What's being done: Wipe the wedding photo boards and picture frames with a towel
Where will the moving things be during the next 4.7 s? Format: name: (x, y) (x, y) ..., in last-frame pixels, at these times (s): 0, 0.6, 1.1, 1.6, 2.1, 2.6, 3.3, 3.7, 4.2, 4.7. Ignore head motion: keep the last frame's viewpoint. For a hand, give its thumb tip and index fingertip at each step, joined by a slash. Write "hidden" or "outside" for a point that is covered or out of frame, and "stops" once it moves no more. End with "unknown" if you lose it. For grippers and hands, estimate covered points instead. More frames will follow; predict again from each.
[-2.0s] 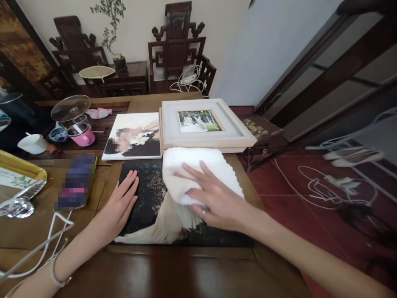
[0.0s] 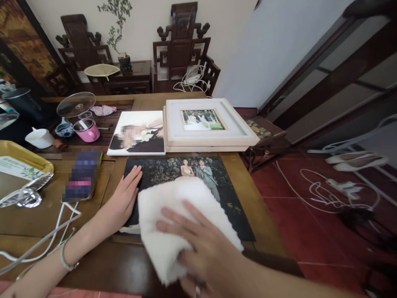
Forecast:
white fluffy towel: (183, 223) (162, 224) (193, 184) (169, 171) (231, 197) (220, 168) (222, 169) (215, 233) (224, 184) (212, 176)
left hand: (138, 190)/(147, 171) (130, 179)/(137, 163) (146, 198)/(150, 177) (146, 197)/(147, 178) (145, 195)/(149, 174) (145, 195)/(150, 174) (142, 194)/(148, 171) stops
right hand: (179, 267)/(176, 264) (158, 286)/(152, 266) (181, 189)/(184, 202) (157, 164)/(164, 178) (236, 233)/(240, 242) (220, 188)/(216, 192) (222, 192)/(224, 199) (229, 283)/outside (223, 213)/(224, 221) (211, 199)/(207, 202)

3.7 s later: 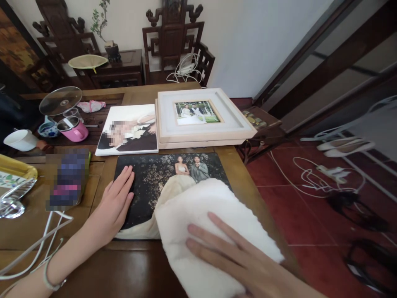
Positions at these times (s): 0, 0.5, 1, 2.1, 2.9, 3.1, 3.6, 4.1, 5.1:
white fluffy towel: (211, 236) (220, 183) (207, 175) (192, 205) (180, 232) (175, 212) (176, 196) (189, 173) (172, 175)
right hand: (226, 292)/outside (219, 214)/(220, 223) (205, 200)/(202, 203) (190, 250)/(193, 251) (174, 286)/(176, 276) (175, 257)/(174, 251) (174, 243)/(169, 238) (175, 200)/(166, 195) (160, 183)/(169, 194)

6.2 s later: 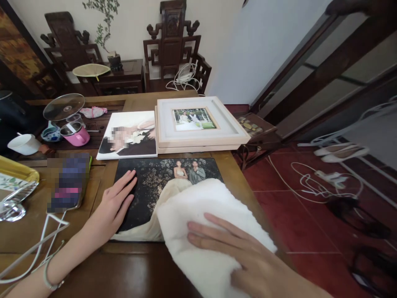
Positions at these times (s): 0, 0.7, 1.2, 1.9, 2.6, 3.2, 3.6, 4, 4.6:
white fluffy towel: (211, 233) (213, 236) (214, 204) (204, 204) (216, 199) (198, 173) (182, 233) (176, 177) (168, 171)
right hand: (226, 292)/outside (226, 288)/outside (213, 241)/(215, 252) (195, 245)/(193, 248) (218, 237)/(222, 248) (190, 198)/(185, 200) (184, 282)/(179, 282) (168, 209)/(160, 207) (161, 194)/(151, 191)

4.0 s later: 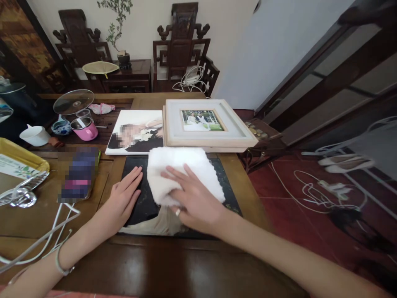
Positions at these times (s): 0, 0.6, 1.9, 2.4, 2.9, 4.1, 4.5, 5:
white fluffy towel: (184, 174) (177, 168) (193, 202) (187, 179) (235, 186) (299, 202) outside (378, 288)
dark wedding photo board with white back and stand: (179, 195) (179, 195) (179, 195) (179, 195) (175, 194) (209, 166) (288, 190) (219, 204)
left hand: (139, 191)/(147, 173) (138, 191)/(146, 171) (139, 186)/(142, 167) (137, 184)/(142, 174) (124, 172)/(122, 159) (162, 217)/(153, 180) (181, 231)/(167, 202) (149, 215)/(150, 206)
right hand: (176, 204)/(167, 202) (169, 189)/(159, 186) (193, 239)/(182, 239) (182, 200)/(174, 203) (228, 216)/(228, 224) (273, 266)/(287, 260) outside outside/(375, 234)

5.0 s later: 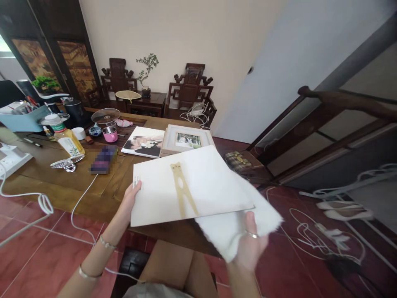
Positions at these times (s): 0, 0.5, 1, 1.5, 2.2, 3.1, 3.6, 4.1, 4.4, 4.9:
white fluffy towel: (242, 222) (268, 220) (199, 185) (195, 189) (189, 178) (189, 176) (190, 174) (192, 185) (194, 175) (194, 180)
dark wedding photo board with white back and stand: (185, 186) (163, 187) stops
left hand: (144, 180)/(145, 181) (133, 178)/(135, 176) (137, 174)/(137, 173) (140, 181)/(131, 173) (141, 179)/(132, 173) (139, 185)/(135, 177) stops
right hand: (242, 207)/(252, 204) (258, 238)/(268, 250) (203, 202)/(187, 199) (199, 213)/(182, 211) (190, 198)/(174, 191) (188, 193)/(174, 188) (189, 192)/(175, 186) (194, 206)/(180, 202) (195, 196)/(180, 187) (195, 201)/(179, 193)

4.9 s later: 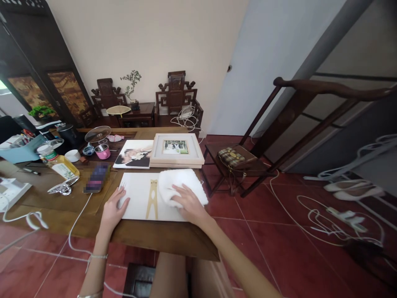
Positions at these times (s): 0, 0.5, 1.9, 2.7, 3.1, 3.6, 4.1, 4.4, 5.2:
white fluffy towel: (181, 187) (182, 203) (185, 209) (183, 208) (179, 181) (178, 187) (163, 206) (163, 187) (154, 201)
left hand: (128, 198)/(127, 192) (131, 199)/(127, 188) (129, 199)/(127, 188) (130, 199)/(128, 187) (131, 198)/(129, 186) stops
right hand: (184, 207)/(169, 201) (188, 227)/(170, 221) (192, 231)/(181, 233) (193, 237)/(178, 236) (180, 200)/(167, 198) (177, 207)/(164, 203) (161, 232)/(151, 230) (155, 205)/(146, 202) (143, 221)/(140, 221)

